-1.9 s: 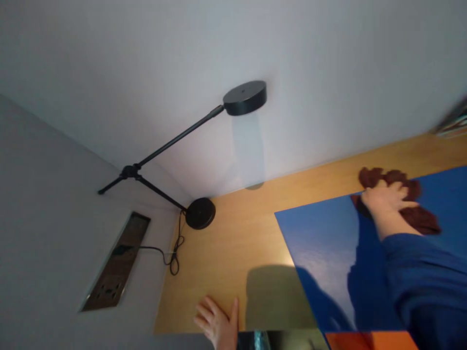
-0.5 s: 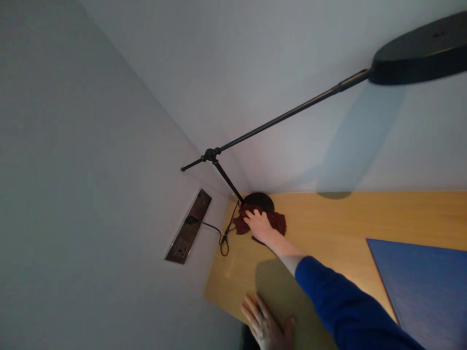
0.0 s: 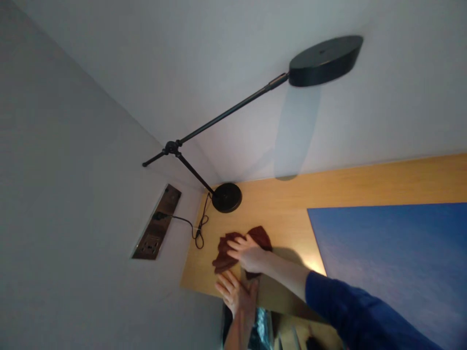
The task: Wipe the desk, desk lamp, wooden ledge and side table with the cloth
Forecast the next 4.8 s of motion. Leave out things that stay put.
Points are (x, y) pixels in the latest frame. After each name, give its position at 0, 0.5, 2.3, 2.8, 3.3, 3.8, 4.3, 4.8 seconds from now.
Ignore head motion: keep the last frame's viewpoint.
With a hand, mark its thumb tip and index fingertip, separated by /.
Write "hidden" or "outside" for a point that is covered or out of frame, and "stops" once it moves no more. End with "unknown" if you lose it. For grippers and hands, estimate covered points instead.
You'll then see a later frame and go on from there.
dark reddish-brown cloth: (242, 249) (306, 275) hidden (124, 259) (112, 181) (187, 145) (345, 58) (290, 189)
right hand: (240, 256)/(231, 249) (309, 264)/(299, 249) unknown

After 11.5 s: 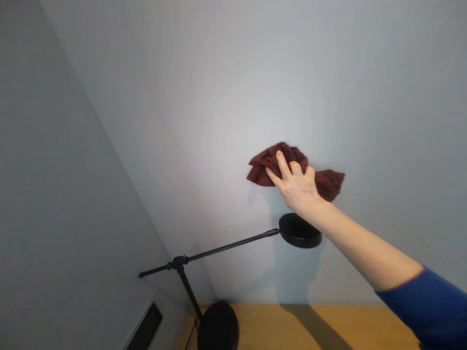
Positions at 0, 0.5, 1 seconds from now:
dark reddish-brown cloth: (290, 169) (285, 165) (306, 167)
right hand: (274, 174)/(261, 164) (282, 177)/(267, 166) (298, 178)/(282, 163)

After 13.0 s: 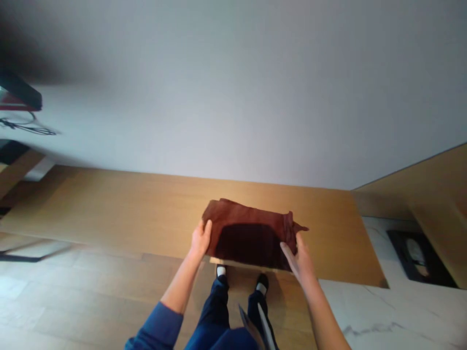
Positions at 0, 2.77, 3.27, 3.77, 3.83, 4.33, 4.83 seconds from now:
dark reddish-brown cloth: (251, 233) (275, 217) (274, 218) (277, 227) (277, 228) (280, 226) (287, 214)
left hand: (209, 222)/(207, 220) (270, 222)/(266, 214) (262, 221)/(256, 223) (262, 234)/(266, 235) (263, 234)/(266, 236) (267, 231)/(264, 238) (271, 197)/(266, 200)

